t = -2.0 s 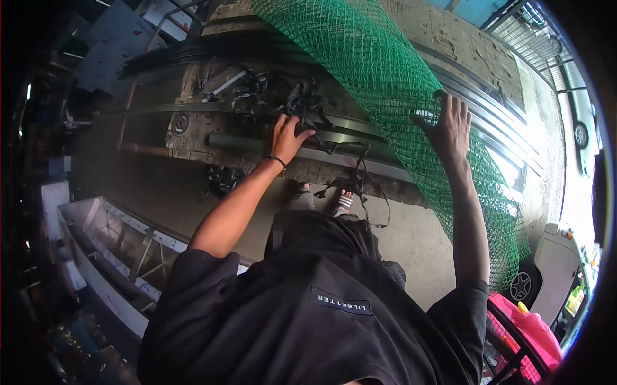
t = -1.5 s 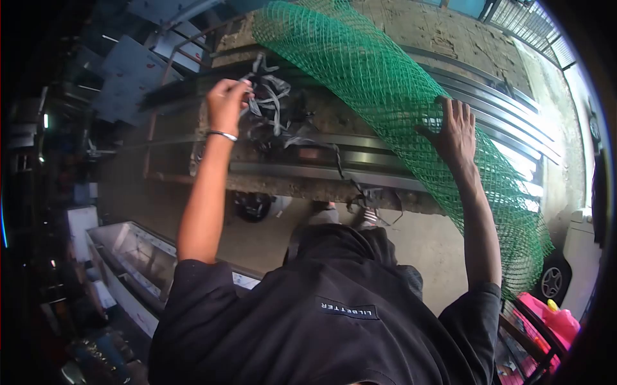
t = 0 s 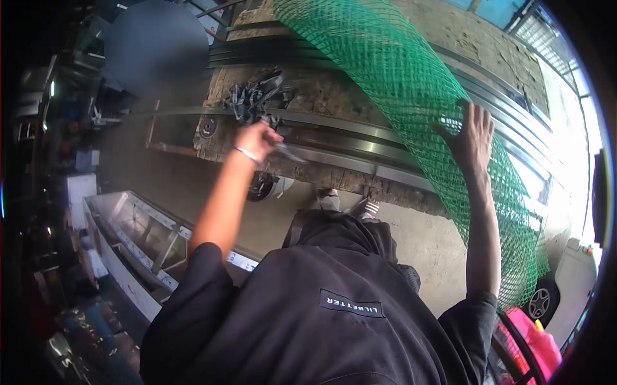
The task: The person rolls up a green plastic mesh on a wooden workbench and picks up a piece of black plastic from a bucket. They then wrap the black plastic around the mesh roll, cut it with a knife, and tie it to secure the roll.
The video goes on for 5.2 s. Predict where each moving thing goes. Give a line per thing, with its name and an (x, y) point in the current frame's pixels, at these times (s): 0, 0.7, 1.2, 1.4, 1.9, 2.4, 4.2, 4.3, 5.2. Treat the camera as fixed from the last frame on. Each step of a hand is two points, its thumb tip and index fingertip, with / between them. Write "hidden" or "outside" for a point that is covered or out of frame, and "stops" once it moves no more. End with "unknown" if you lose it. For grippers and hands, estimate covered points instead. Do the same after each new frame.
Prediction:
green plastic mesh roll: (419, 104) (431, 114) (449, 132) (451, 130) (437, 119) (433, 120) (457, 145) (457, 146) (410, 94)
long black plastic strip: (294, 156) (186, 13) (461, 193) (414, 140) (401, 127) (395, 125) (464, 123) (421, 78) (378, 164)
right hand: (438, 125)/(461, 100) (439, 125)/(463, 99) (439, 127)/(455, 101) (442, 127)/(453, 107) (455, 120)/(460, 106) (452, 116)/(463, 107) (459, 116)/(461, 108) (460, 116)/(461, 108) (465, 122)/(463, 107)

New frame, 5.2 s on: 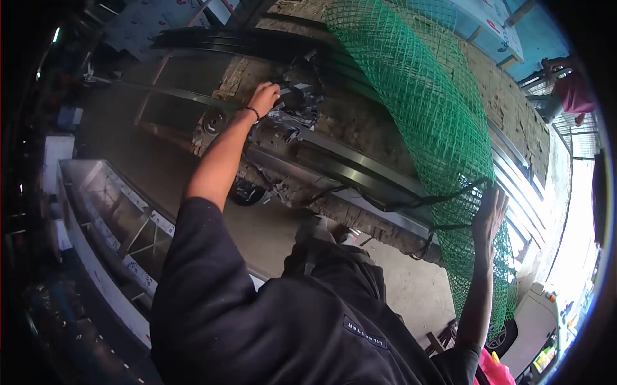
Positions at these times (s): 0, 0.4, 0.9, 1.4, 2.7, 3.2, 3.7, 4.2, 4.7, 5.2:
green plastic mesh roll: (445, 154) (444, 155) (447, 153) (447, 157) (460, 166) (467, 195) (473, 226) (476, 221) (477, 217) (476, 215)
long black plastic strip: (390, 206) (388, 207) (391, 206) (390, 209) (416, 206) (439, 195) (346, 170) (490, 239) (470, 226) (467, 226)
knife with flat steel blade: hidden hidden hidden hidden (224, 22) (394, 222) outside (522, 219) (509, 169) (483, 159)
left hand: (277, 94)/(277, 91) (276, 98)/(272, 91) (279, 104)/(275, 97) (275, 105)/(275, 98) (224, 20)/(230, 24) (386, 221)/(380, 213) (316, 1)/(294, 1) (520, 221)/(508, 212) (501, 175)/(488, 169) (474, 161)/(465, 153)
right hand: (486, 196)/(489, 183) (487, 195)/(488, 188) (487, 194)/(488, 187) (487, 196)/(488, 188) (483, 195)/(488, 184) (484, 192)/(489, 186) (469, 197)/(489, 188) (476, 201)/(492, 182) (481, 195)/(487, 191) (483, 194)/(487, 191)

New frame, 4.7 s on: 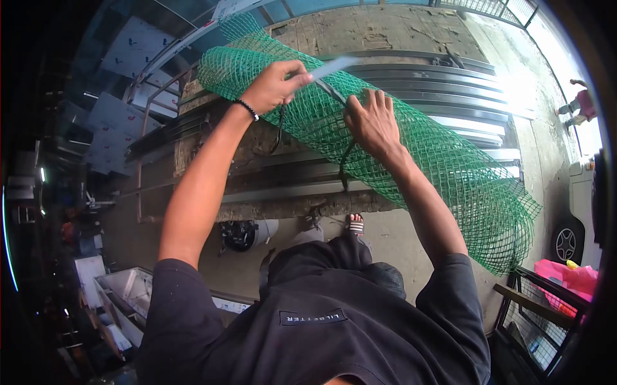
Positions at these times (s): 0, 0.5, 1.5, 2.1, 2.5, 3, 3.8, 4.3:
long black plastic strip: (347, 144) (350, 147) (344, 147) (351, 151) (351, 152) (315, 184) (315, 184) (297, 197)
knife with flat steel blade: (323, 70) (289, 89) (336, 101) (301, 123) (317, 79) (306, 59) (240, 130) (290, 194)
left hand: (315, 82)/(305, 90) (275, 99)/(269, 100) (308, 116)/(338, 86) (287, 128)/(288, 110) (320, 90)/(311, 89) (311, 78)/(304, 83) (255, 143)/(249, 156) (299, 205)/(296, 214)
right hand: (347, 112)/(354, 104) (352, 110)/(356, 105) (343, 111)/(353, 101) (346, 113)/(352, 106) (347, 114)/(349, 107) (337, 119)/(347, 103) stops

